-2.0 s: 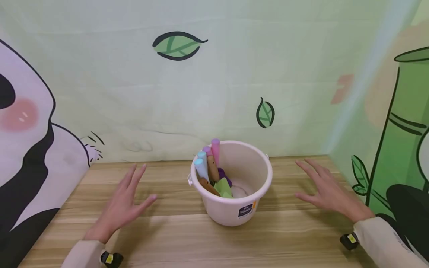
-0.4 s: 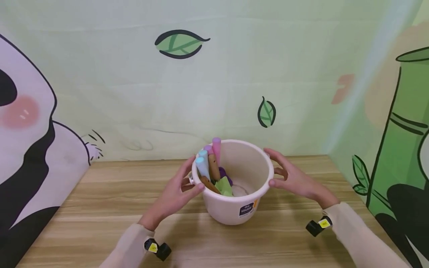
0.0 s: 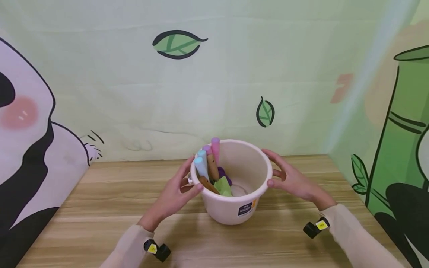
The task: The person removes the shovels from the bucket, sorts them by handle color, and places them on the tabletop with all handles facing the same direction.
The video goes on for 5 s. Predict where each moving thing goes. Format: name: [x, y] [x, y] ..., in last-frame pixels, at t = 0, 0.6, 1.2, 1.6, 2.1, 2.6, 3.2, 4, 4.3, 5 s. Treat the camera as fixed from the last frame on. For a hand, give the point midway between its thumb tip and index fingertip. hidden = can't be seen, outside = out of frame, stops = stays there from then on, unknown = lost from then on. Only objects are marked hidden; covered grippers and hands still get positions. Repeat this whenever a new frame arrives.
white plastic bucket: [231, 183] [227, 185] [205, 187] [189, 190] [167, 195] [151, 197] [146, 198] [135, 199] stops
left hand: [198, 167] [194, 170] [173, 174] [158, 177] [135, 183] [117, 186] [113, 187] [102, 189] stops
right hand: [257, 162] [251, 163] [231, 165] [218, 167] [199, 170] [185, 171] [180, 171] [170, 170] [171, 170] [172, 156]

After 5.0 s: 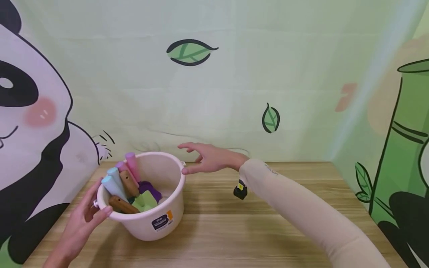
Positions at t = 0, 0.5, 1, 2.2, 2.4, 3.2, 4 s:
green shovel with wooden handle: [138, 197] [138, 197] [138, 197] [138, 197] [138, 197] [137, 197] [134, 185]
right hand: [180, 157] [168, 143] [151, 145] [125, 174] [126, 174] [127, 174] [128, 163]

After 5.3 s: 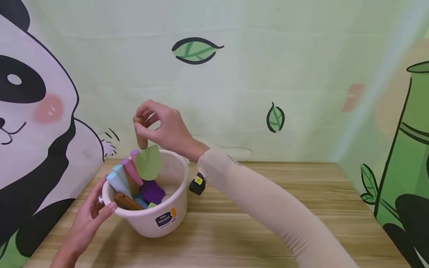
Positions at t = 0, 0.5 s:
green shovel with wooden handle: [144, 149] [158, 133]
right hand: [141, 123] [156, 105]

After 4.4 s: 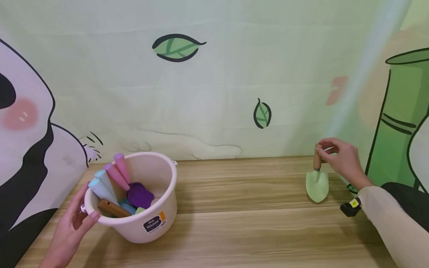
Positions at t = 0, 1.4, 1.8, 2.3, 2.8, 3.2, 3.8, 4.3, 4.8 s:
green shovel with wooden handle: [317, 172] [312, 189] stops
right hand: [307, 145] [294, 161] [293, 164] [291, 164] [291, 164] [292, 163] [293, 159] [287, 157] [276, 153]

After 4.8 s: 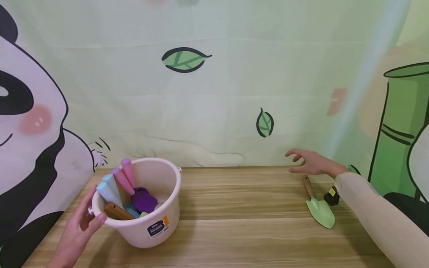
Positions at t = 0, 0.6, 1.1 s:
right hand: [278, 161] [259, 152] [239, 146]

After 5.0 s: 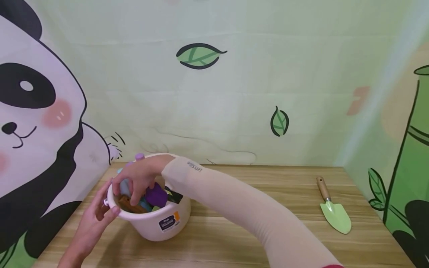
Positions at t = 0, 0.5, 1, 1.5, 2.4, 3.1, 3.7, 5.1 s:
green shovel with dark wooden handle: [141, 210] [141, 210] [144, 210] [146, 209] [144, 205] [144, 191] [144, 173] [159, 139]
right hand: [130, 196] [131, 199] [132, 197] [133, 194] [135, 183] [139, 166] [141, 149] [157, 113]

